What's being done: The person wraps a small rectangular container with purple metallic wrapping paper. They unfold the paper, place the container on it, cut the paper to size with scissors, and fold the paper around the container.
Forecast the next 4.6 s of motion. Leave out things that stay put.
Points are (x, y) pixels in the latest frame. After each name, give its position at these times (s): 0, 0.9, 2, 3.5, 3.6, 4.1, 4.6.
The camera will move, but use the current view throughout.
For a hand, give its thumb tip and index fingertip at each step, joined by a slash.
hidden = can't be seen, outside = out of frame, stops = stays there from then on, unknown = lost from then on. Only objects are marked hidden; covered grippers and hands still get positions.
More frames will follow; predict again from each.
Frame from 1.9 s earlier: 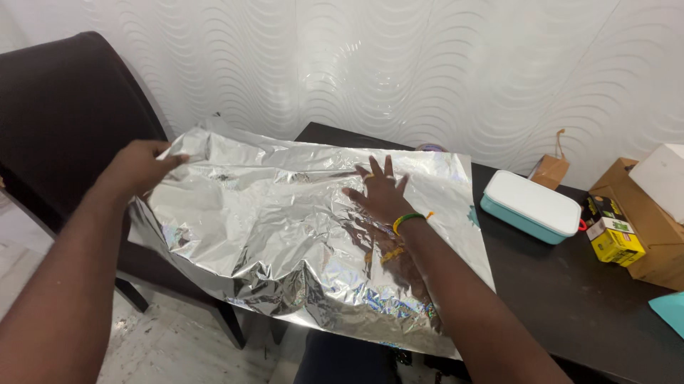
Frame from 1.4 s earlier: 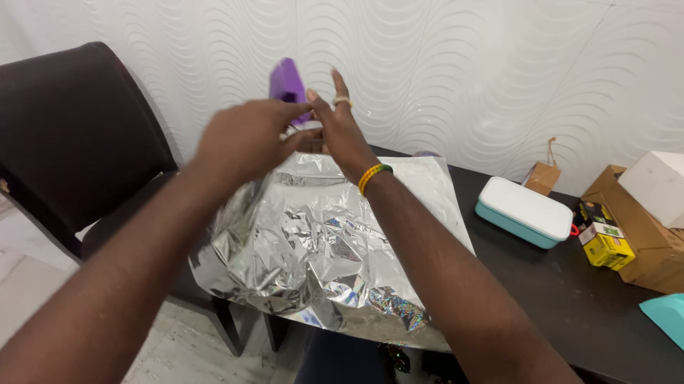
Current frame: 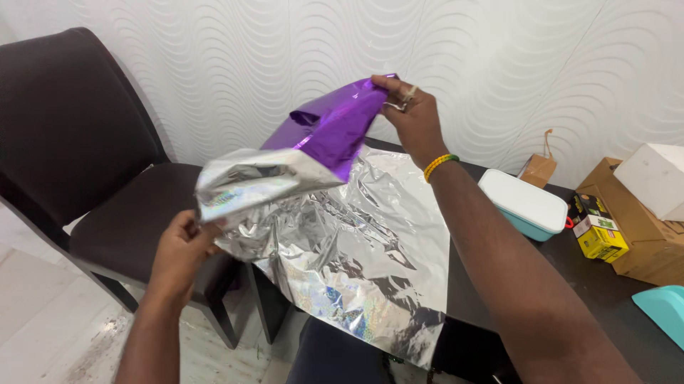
purple metallic wrapping paper: (326, 213) (313, 235) (358, 211) (354, 221) (351, 221) (350, 214) (336, 199)
left hand: (218, 222)/(213, 218) (186, 187)/(191, 184) (236, 166)/(239, 151) (269, 167)/(244, 158) (266, 163)/(244, 155) (261, 145)/(249, 120) (243, 130)/(232, 101)
right hand: (382, 111)/(374, 80) (415, 184)/(403, 202) (474, 125)/(462, 114) (436, 204)/(438, 175) (438, 210)/(436, 182) (435, 198)/(449, 162) (439, 157)/(465, 153)

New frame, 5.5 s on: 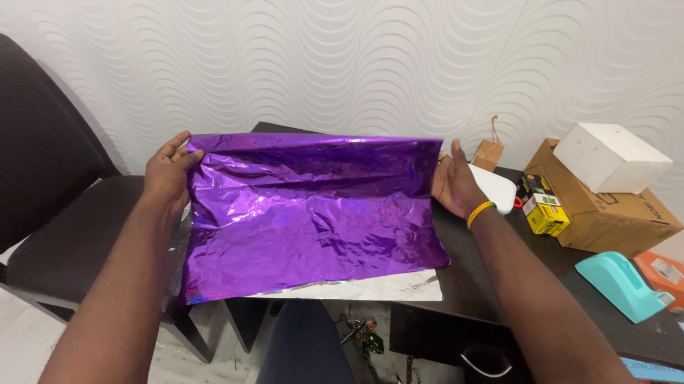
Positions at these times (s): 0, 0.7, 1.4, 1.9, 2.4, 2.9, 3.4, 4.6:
purple metallic wrapping paper: (314, 213) (310, 225) (304, 230) (311, 231) (351, 239) (360, 244) (353, 247) (336, 258)
left hand: (201, 153)/(191, 132) (202, 146)/(195, 132) (196, 144)/(200, 148) (207, 145)/(212, 148) (258, 151)/(261, 155) (270, 160)/(269, 159) (269, 154)/(270, 156) (261, 160)/(255, 160)
right hand: (455, 138)/(412, 146) (420, 155)/(417, 151) (424, 164)/(416, 140) (433, 170)/(419, 158) (470, 178)/(463, 168) (487, 189)/(487, 177) (509, 171)/(495, 166) (455, 201)/(451, 199)

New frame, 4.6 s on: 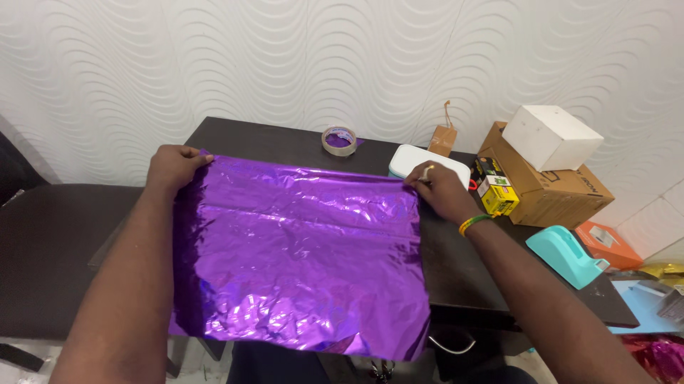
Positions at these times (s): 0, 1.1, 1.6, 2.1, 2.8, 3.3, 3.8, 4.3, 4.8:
purple metallic wrapping paper: (301, 254) (282, 255) (288, 250) (282, 245) (279, 247) (310, 248) (312, 247) (299, 234) (289, 241)
left hand: (211, 158)/(205, 159) (235, 143)/(234, 142) (258, 131)/(259, 131) (222, 125)/(224, 126) (235, 129)/(239, 127) (303, 132)/(308, 131) (308, 124)/(309, 127) (255, 108)/(256, 111) (237, 123)/(236, 124)
right hand: (414, 186)/(410, 184) (403, 223)/(404, 210) (305, 168)/(316, 159) (347, 197)/(354, 195) (390, 217)/(398, 214) (315, 140)/(321, 140) (319, 138)/(325, 137) (332, 162)/(340, 165) (377, 197)/(378, 199)

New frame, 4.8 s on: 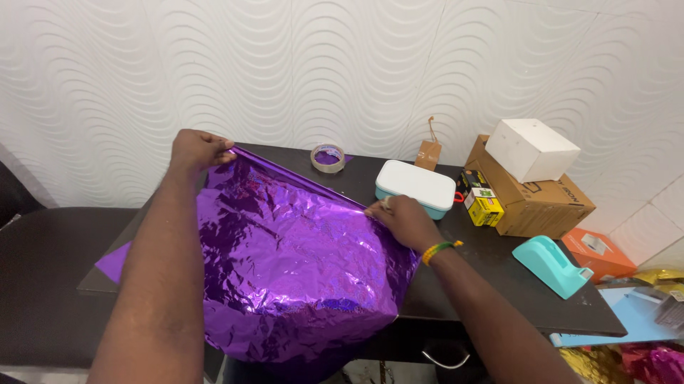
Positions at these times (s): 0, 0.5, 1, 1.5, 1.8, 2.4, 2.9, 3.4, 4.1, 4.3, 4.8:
purple metallic wrapping paper: (283, 258) (277, 262) (268, 278) (268, 259) (272, 245) (259, 246) (259, 246) (259, 246) (259, 246) (259, 246) (267, 254)
teal container with white lid: (415, 189) (415, 189) (415, 189) (415, 189) (415, 189) (415, 189) (400, 179) stops
small red-handled scissors: (458, 197) (458, 197) (458, 197) (458, 197) (458, 197) (458, 197) (445, 212) (444, 230) (413, 222) (407, 232) (378, 242)
left hand: (230, 143)/(230, 144) (225, 144)/(224, 147) (238, 180)/(229, 185) (254, 160)/(252, 159) (263, 154)/(261, 150) (384, 160)/(391, 146) (418, 208)/(416, 186) (440, 239)/(432, 231) (399, 213)/(397, 210) (396, 210)/(389, 208) (224, 224)/(200, 208)
right hand: (369, 212)/(370, 214) (405, 230)/(401, 235) (414, 254)/(408, 252) (403, 256)/(401, 250) (398, 257)/(404, 253) (437, 221)/(450, 199) (439, 233)/(437, 229) (452, 238)/(455, 236) (418, 235)/(428, 216) (416, 239)/(420, 215) (382, 257)/(375, 229)

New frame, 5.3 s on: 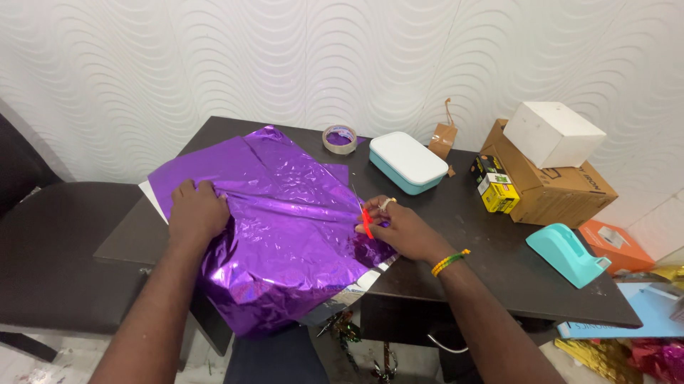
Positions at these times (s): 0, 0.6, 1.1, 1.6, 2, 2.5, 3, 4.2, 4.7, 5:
purple metallic wrapping paper: (273, 224) (274, 229) (275, 230) (264, 217) (257, 209) (248, 219) (249, 223) (244, 230) (244, 233) (242, 235)
small red-handled scissors: (364, 215) (378, 214) (377, 214) (354, 217) (358, 197) (397, 238) (395, 230) (391, 268) stops
left hand: (227, 197)/(207, 184) (209, 260)/(175, 276) (220, 264)/(238, 286) (196, 207)/(194, 207) (193, 190)/(163, 177) (326, 226)/(317, 200) (372, 275)/(349, 238) (367, 259)/(363, 242) (368, 260)/(364, 249) (365, 263)/(368, 244)
right hand: (364, 231)/(366, 214) (380, 231)/(376, 213) (376, 228)/(374, 212) (359, 231)/(355, 210) (355, 207)/(353, 201) (400, 228)/(392, 240) (396, 236)/(389, 229) (412, 249)/(388, 259) (412, 250)/(382, 259) (415, 249)/(380, 255)

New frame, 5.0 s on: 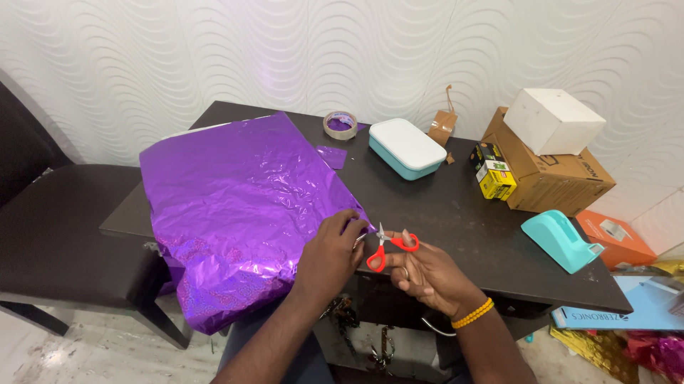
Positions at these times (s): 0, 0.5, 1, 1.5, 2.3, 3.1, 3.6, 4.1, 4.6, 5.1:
purple metallic wrapping paper: (242, 211) (244, 206) (243, 208) (244, 214) (244, 209) (245, 211) (253, 208) stops
small red-handled scissors: (385, 243) (406, 245) (399, 255) stops
left hand: (361, 242)/(364, 223) (363, 239)/(363, 225) (365, 242)/(365, 229) (365, 243)/(365, 227) (365, 241)/(365, 227) (368, 241)/(372, 228) (370, 244)/(374, 233) (370, 244)/(374, 233) (370, 247)/(376, 230) (372, 247)/(376, 236)
right hand: (410, 230)/(377, 236) (412, 246)/(395, 246) (424, 243)/(391, 257) (420, 241)/(388, 259) (422, 244)/(386, 250) (421, 247)/(383, 248) (419, 245)/(383, 245) (419, 249)/(381, 246) stops

